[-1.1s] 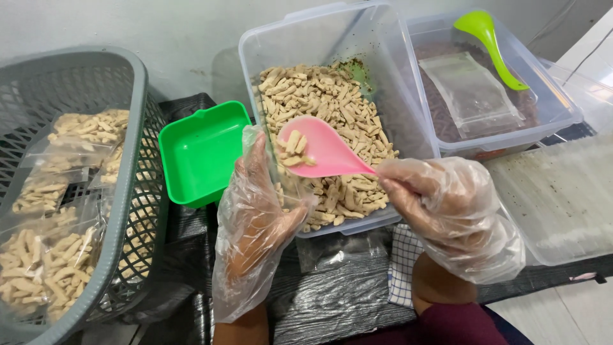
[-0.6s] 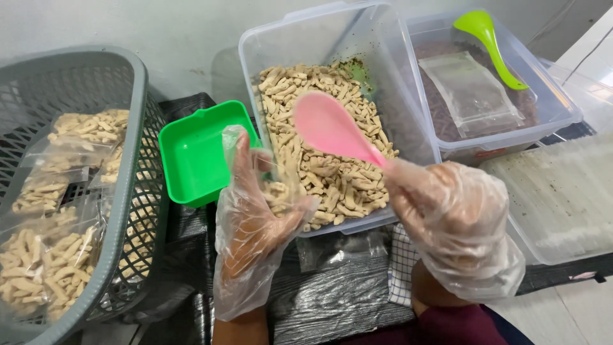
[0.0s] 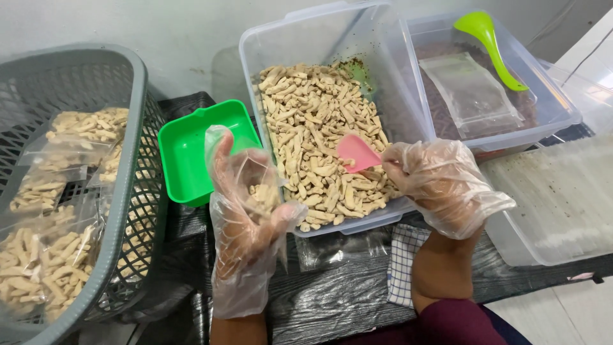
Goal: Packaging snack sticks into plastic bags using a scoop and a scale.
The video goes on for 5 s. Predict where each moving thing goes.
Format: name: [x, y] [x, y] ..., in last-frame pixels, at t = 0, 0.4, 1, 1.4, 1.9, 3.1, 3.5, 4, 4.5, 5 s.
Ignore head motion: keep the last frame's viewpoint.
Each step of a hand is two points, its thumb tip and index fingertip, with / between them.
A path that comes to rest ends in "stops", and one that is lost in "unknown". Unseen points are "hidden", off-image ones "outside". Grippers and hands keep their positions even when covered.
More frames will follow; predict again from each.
pink plastic scoop: [360, 155] [351, 146] [342, 138] [342, 132] [337, 148] [335, 132] [334, 143] [338, 142] [332, 142] [329, 141]
small clear plastic bag of snack sticks: [261, 194] [269, 196] [275, 194] [278, 192] [293, 186] [273, 190] stops
left hand: [298, 209]/[228, 134] [307, 203]/[247, 134] [310, 202]/[254, 135] [313, 202]/[258, 136] [324, 198]/[264, 135] [308, 200]/[242, 135] [306, 198]/[244, 137] [304, 200]/[246, 139] stops
right hand: [384, 160]/[390, 162] [379, 147]/[379, 151] [371, 140]/[371, 143] [381, 138]/[378, 141] [393, 169]/[392, 165] [365, 148]/[374, 158] [361, 158]/[366, 160] [369, 148]/[370, 151] [361, 148]/[362, 148] [362, 148]/[362, 149]

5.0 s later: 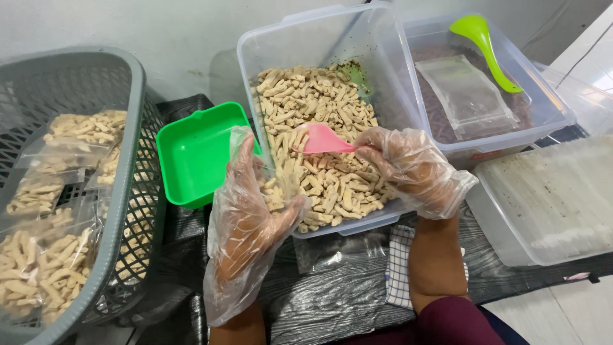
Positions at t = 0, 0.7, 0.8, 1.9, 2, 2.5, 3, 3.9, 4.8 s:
pink plastic scoop: [327, 141] [334, 153] [326, 159] [353, 143] [350, 148] [343, 156] [347, 149] [324, 145] [340, 152]
small clear plastic bag of snack sticks: [274, 190] [285, 187] [285, 187] [256, 192] [258, 193] [261, 192] [267, 191] [286, 183] [253, 192]
left hand: [303, 199]/[248, 137] [312, 202]/[261, 137] [312, 202]/[261, 138] [299, 212]/[216, 139] [299, 209]/[221, 138] [305, 206]/[230, 134] [302, 203]/[238, 135] [313, 197]/[259, 135] [299, 200]/[204, 139]
right hand: [360, 148]/[359, 148] [386, 174]/[385, 163] [381, 180]/[380, 168] [372, 154]/[380, 159] [370, 163]/[378, 166] [371, 163]/[371, 159] [378, 156]/[380, 150] [377, 170]/[379, 160] [392, 169]/[386, 167]

